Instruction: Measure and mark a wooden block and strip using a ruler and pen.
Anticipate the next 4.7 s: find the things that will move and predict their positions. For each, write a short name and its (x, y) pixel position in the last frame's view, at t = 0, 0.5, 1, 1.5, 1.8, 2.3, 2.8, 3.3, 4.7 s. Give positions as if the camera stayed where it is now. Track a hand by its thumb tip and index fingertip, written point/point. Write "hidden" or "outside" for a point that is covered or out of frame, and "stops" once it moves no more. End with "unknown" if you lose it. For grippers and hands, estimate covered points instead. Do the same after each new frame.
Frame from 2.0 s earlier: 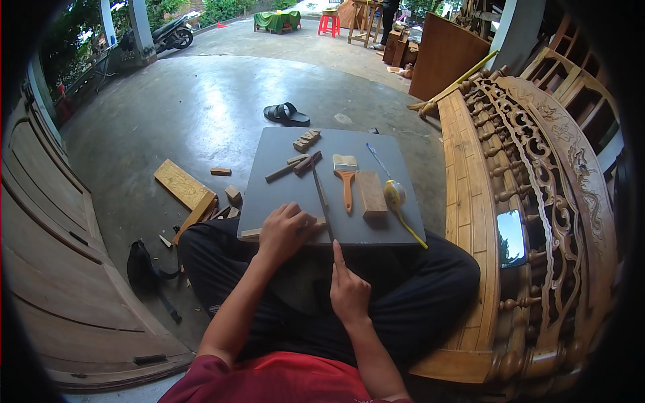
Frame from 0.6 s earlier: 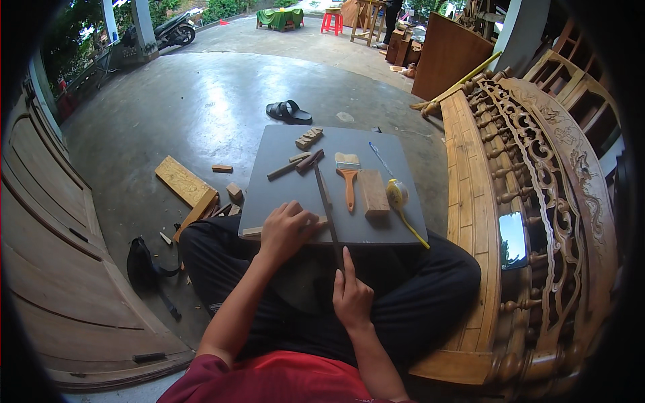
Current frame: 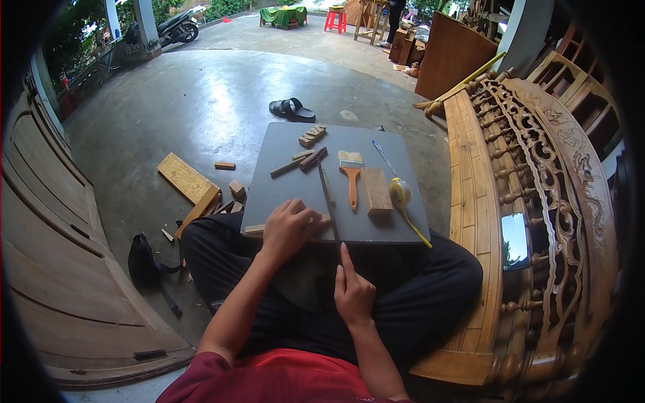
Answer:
dark hacksaw blade: (331, 210) (330, 206) (336, 211) (336, 215) (331, 205) stops
right hand: (345, 269)/(348, 244) (345, 267)/(348, 242) (347, 268)/(352, 242) (348, 277)/(349, 240) (351, 270)/(349, 234) (350, 253)/(348, 221) (349, 249)/(345, 218) (349, 246)/(345, 213) (344, 258)/(347, 221)

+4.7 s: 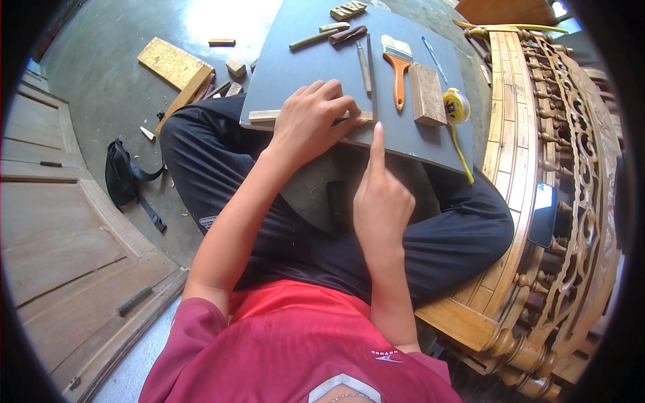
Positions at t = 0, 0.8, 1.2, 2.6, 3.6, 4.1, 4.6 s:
dark hacksaw blade: (374, 93) (388, 105) (391, 116) (385, 82) (387, 89) (393, 107) (388, 112)
thin pale wooden strip: (310, 116) (325, 117) (328, 116) (327, 116) (326, 114) stops
left hand: (362, 120)/(352, 113) (374, 125)/(367, 118) (376, 123)/(368, 116) (370, 124)/(366, 115) (366, 122)/(362, 113) stops
right hand: (376, 169)/(391, 124) (385, 187)/(400, 140) (386, 211)/(404, 162) (382, 166)/(396, 120) (379, 179)/(396, 133) (379, 200)/(402, 156) (375, 200)/(399, 158)

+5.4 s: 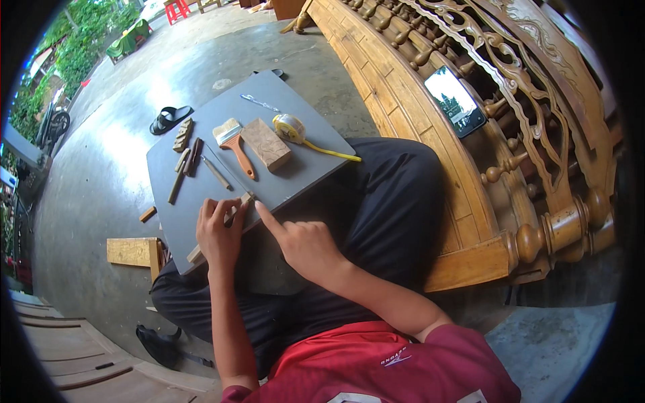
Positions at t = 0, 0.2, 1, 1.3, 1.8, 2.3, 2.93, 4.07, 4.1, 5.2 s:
dark hacksaw blade: (236, 177) (234, 175) (252, 190) (238, 178) (235, 176) (245, 186) (237, 173) (235, 176) (242, 180) (248, 184)
right hand: (288, 236)/(266, 199) (288, 231)/(267, 195) (310, 246)/(284, 214) (295, 227)/(270, 197) (291, 222)/(270, 194) (307, 236)/(282, 207) (291, 225)/(269, 193) (295, 230)/(272, 197) (299, 236)/(275, 202) (309, 241)/(281, 208)

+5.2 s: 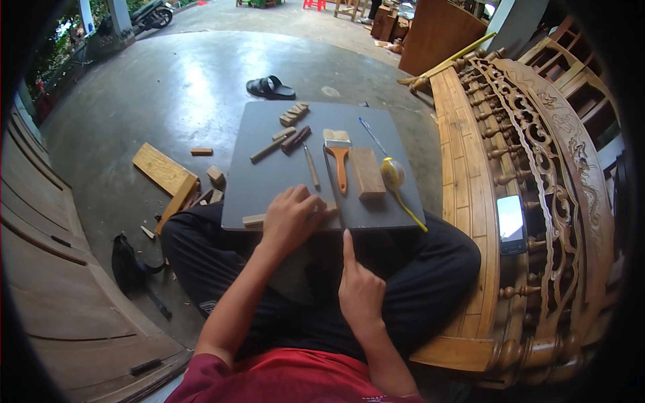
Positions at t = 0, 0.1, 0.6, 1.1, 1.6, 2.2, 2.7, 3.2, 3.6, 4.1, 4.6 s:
dark hacksaw blade: (336, 193) (336, 199) (336, 193) (337, 184) (333, 174) (333, 178) (337, 174) (335, 179) (346, 211) (336, 190) (335, 182)
right hand: (352, 269)/(353, 231) (352, 276)/(354, 238) (352, 265)/(353, 229) (354, 244)/(354, 207) (352, 235)/(352, 199) (354, 239)/(352, 204) (355, 231)/(356, 197) (354, 234)/(353, 202) (364, 275)/(364, 245) (356, 250)/(354, 215) (354, 238)/(352, 205)

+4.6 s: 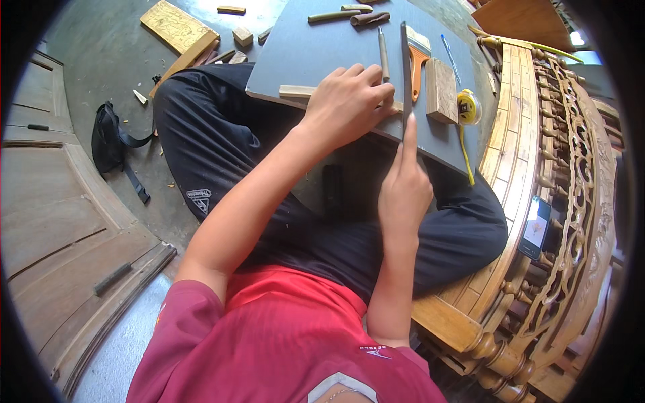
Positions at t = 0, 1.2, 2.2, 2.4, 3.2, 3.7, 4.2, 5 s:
dark hacksaw blade: (407, 81) (407, 79) (416, 110) (405, 113) (396, 115) (404, 116) (404, 115) (405, 100)
right hand: (403, 153)/(418, 116) (406, 154)/(421, 120) (402, 187)/(403, 170) (397, 190)/(401, 175) (389, 195)/(395, 179) (391, 208)/(416, 166) (393, 214)/(417, 166) (402, 181)/(414, 139)

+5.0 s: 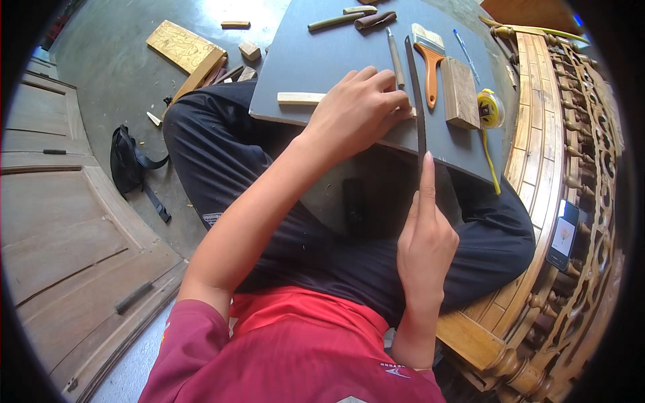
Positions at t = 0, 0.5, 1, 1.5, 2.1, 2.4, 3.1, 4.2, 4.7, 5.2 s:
left hand: (408, 114)/(402, 105) (358, 211)/(376, 132) (392, 98)/(388, 75) (405, 114)/(392, 104) (407, 113)/(389, 101) (407, 111)/(388, 100) (404, 107)/(385, 98) (403, 109)/(384, 99) stops
right hand: (422, 198)/(432, 152) (426, 203)/(442, 155) (420, 201)/(437, 154) (424, 216)/(443, 168) (423, 202)/(436, 152) (420, 199)/(436, 146) (421, 222)/(436, 171) (409, 212)/(427, 159) (413, 214)/(431, 164) (415, 217)/(432, 169)

